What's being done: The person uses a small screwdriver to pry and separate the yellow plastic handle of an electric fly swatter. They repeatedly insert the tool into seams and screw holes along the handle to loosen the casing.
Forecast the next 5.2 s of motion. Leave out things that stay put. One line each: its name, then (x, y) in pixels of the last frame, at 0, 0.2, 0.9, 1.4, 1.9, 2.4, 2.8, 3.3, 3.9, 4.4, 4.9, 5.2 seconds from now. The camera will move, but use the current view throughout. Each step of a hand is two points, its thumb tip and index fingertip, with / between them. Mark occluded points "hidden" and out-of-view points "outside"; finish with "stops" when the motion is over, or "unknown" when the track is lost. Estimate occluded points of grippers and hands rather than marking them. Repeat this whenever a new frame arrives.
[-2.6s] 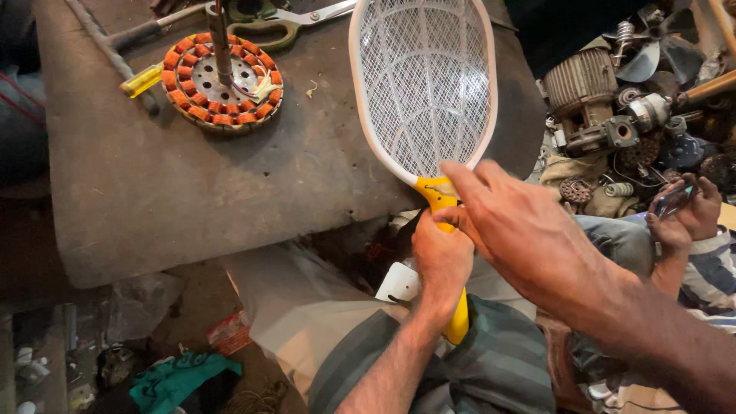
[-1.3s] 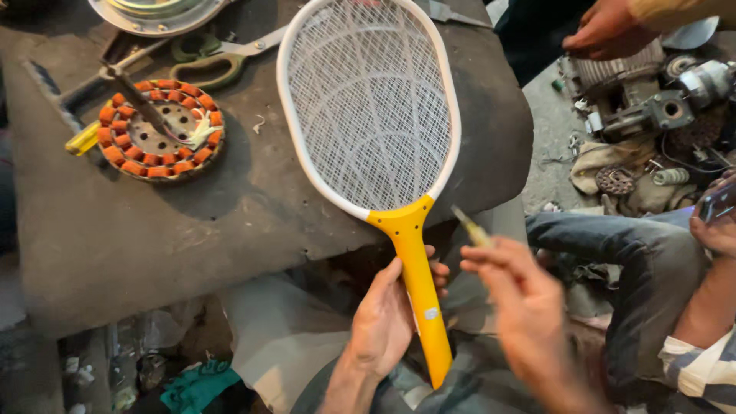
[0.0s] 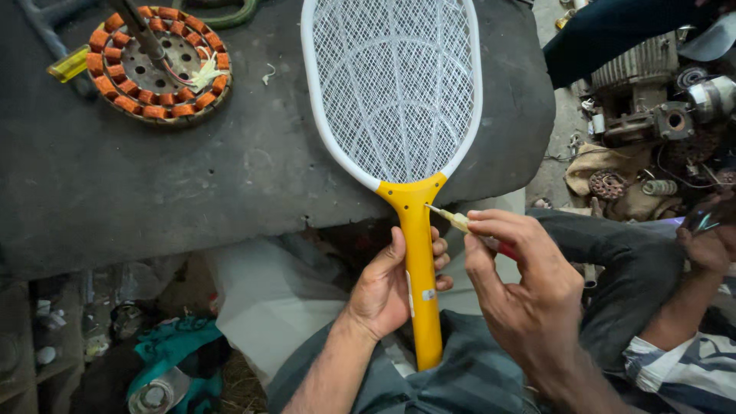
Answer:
yellow and white electric fly swatter: (411, 184) (412, 187) (413, 186) (416, 185) (416, 185) (420, 187) (420, 185) (411, 170) (399, 149) (391, 150) stops
small clear screwdriver with red end: (469, 227) (468, 228) (454, 213) (443, 227) (425, 216) (421, 217) (449, 216) (469, 296) (461, 322) (480, 335) (485, 379) (486, 375)
left hand: (391, 228)/(433, 235) (393, 231)/(435, 235) (396, 230)/(437, 235) (395, 230)/(435, 230) (398, 231)/(433, 233) (402, 235)/(437, 237) (409, 240)/(439, 233) (398, 224)/(430, 219) (392, 237)/(430, 232) (387, 245)/(440, 255) (389, 256)/(443, 293) (394, 257)/(443, 297)
right hand: (472, 238)/(480, 222) (467, 240)/(477, 222) (466, 243)/(467, 218) (443, 246)/(443, 221) (458, 256)/(441, 227) (444, 253)/(436, 219) (458, 241)/(460, 212) (444, 311)/(449, 279) (433, 323)/(442, 281) (473, 354)/(476, 323) (472, 382)/(490, 361) (470, 383)/(493, 352)

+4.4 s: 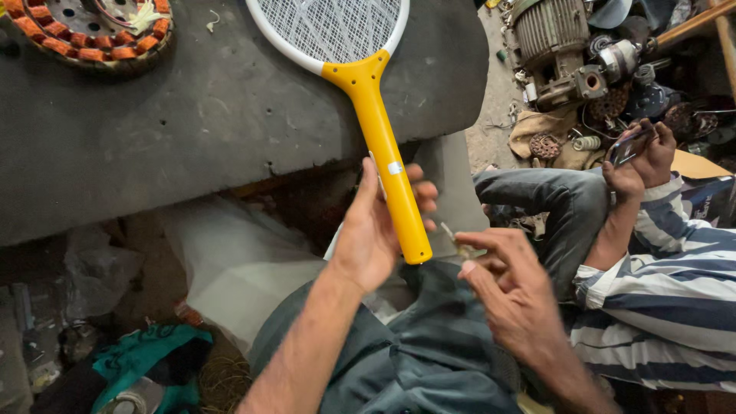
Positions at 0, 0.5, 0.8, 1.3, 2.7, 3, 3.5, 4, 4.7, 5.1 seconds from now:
yellow and white electric fly swatter: (355, 66) (355, 70) (358, 70) (361, 73) (390, 82) (398, 83) stops
small clear screwdriver with red end: (466, 250) (477, 276) (478, 271) (443, 265) (483, 268) (463, 264) (456, 265) (445, 257) stops
left hand: (363, 167)/(416, 175) (367, 183)/(425, 211) (372, 183)/(425, 214) (373, 188)/(422, 213) (399, 194)/(444, 222) (399, 195)/(439, 220) (395, 194)/(434, 221) (396, 194)/(435, 220) stops
right hand: (462, 268)/(460, 240) (465, 283)/(479, 257) (464, 283)/(480, 247) (471, 309)/(458, 281) (474, 279)/(474, 276) (459, 274)/(459, 288) (442, 268)/(445, 256) (446, 276)/(459, 266) (462, 279)/(452, 253) (465, 277)/(462, 265)

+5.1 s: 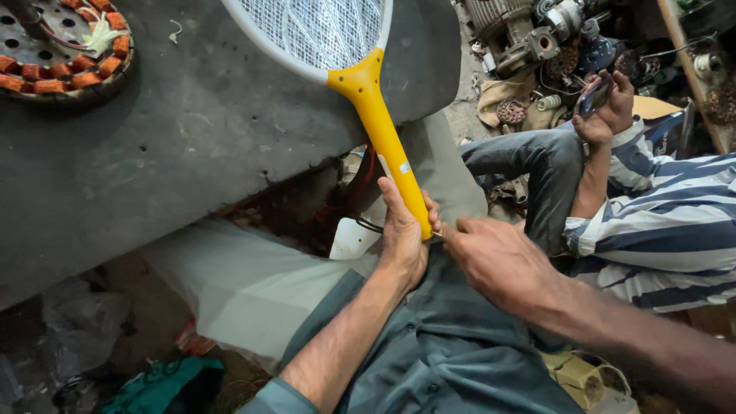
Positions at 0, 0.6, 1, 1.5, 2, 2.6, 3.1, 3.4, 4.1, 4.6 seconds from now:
yellow and white electric fly swatter: (355, 69) (357, 72) (359, 84) (347, 101) (346, 72) (357, 75) (312, 51) stops
small clear screwdriver with red end: (440, 236) (463, 245) (464, 240) (465, 234) (466, 227) (473, 237) (514, 203) (503, 214) (486, 215) (469, 218)
left hand: (377, 187)/(422, 200) (380, 184)/(425, 202) (384, 194)/(426, 211) (371, 206)/(415, 221) (388, 183)/(431, 194) (384, 185)/(430, 198) (370, 163)/(430, 178) stops
right hand: (462, 253)/(456, 242) (454, 258)/(441, 234) (467, 262)/(447, 234) (440, 257)/(435, 244) (467, 237)/(481, 235) (461, 247)/(474, 239) (494, 213)/(514, 188) (486, 222)/(500, 201) (473, 225)/(487, 199) (471, 236)/(466, 212)

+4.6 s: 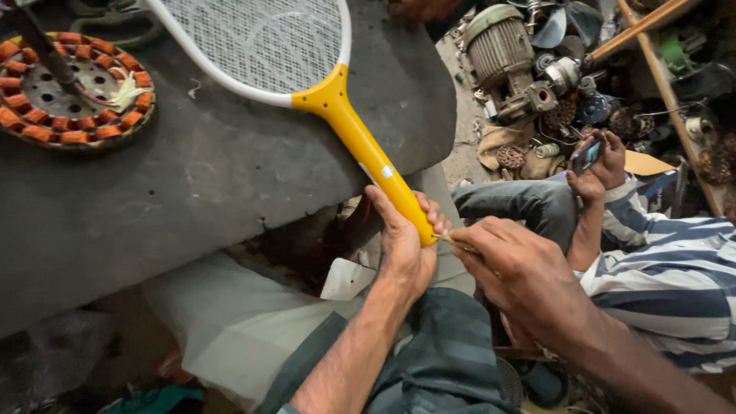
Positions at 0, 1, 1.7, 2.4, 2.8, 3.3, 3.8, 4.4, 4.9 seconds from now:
small clear screwdriver with red end: (459, 243) (447, 239) (444, 233) (452, 231) (445, 234) (441, 227) (443, 230) (443, 229) (436, 229)
right hand: (460, 260)/(456, 236) (445, 252)/(445, 229) (446, 255)/(452, 238) (447, 247)/(460, 228) (473, 262)/(461, 232) (464, 255)/(458, 226) (470, 252)/(457, 217) (469, 277)/(452, 222) (473, 273)/(451, 220)

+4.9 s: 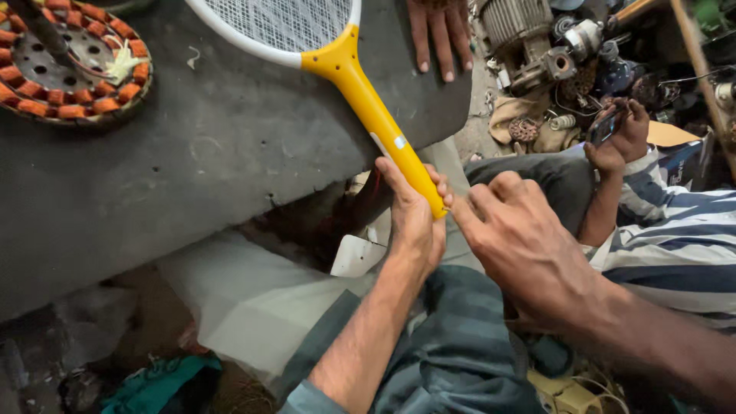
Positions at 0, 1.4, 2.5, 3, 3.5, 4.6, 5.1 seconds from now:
small clear screwdriver with red end: (450, 209) (465, 208) hidden (456, 207) (466, 211) (481, 204) (461, 208)
right hand: (488, 254)/(465, 200) (476, 230)/(476, 197) (489, 234)/(465, 195) (483, 238)/(463, 189) (476, 231)/(457, 184) (480, 232)/(471, 191) (482, 239)/(475, 202)

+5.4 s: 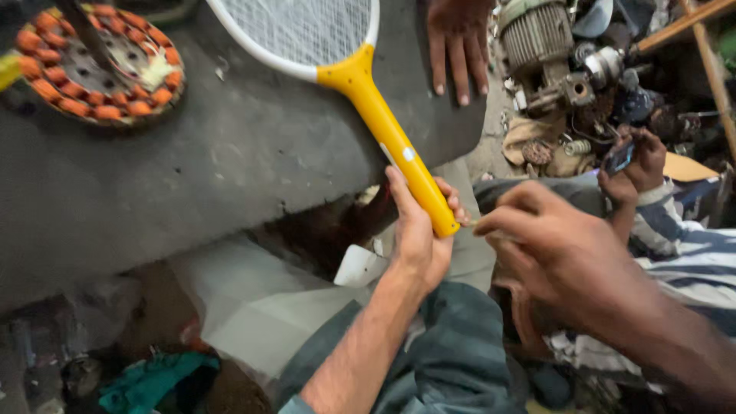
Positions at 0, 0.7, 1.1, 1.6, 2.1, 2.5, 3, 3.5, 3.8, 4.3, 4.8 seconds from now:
yellow and white electric fly swatter: (346, 66) (333, 73) (338, 78) (338, 75) (331, 73) (318, 74) (318, 73) (327, 76) (341, 81) (365, 86) (373, 83)
small clear screwdriver with red end: (481, 229) (450, 199) (455, 206) (452, 209) (456, 213) (507, 206) (501, 284) (486, 278) (483, 278) (485, 282) (477, 277)
left hand: (387, 171)/(441, 187) (378, 180)/(427, 173) (380, 186)/(426, 178) (402, 221)/(429, 209) (405, 220)/(428, 203) (415, 216)/(435, 200) (415, 211)/(446, 187) (417, 215)/(448, 187) (421, 216)/(451, 187) (429, 218)/(457, 190) (430, 222)/(458, 192)
right hand: (493, 241)/(482, 218) (420, 232)/(435, 191) (421, 238)/(437, 195) (422, 258)/(432, 203) (429, 254)/(440, 208) (495, 221)/(489, 191) (488, 290)/(495, 266) (490, 288)/(486, 263) (488, 292)/(483, 265) (491, 297)/(484, 270) (482, 293)/(480, 270)

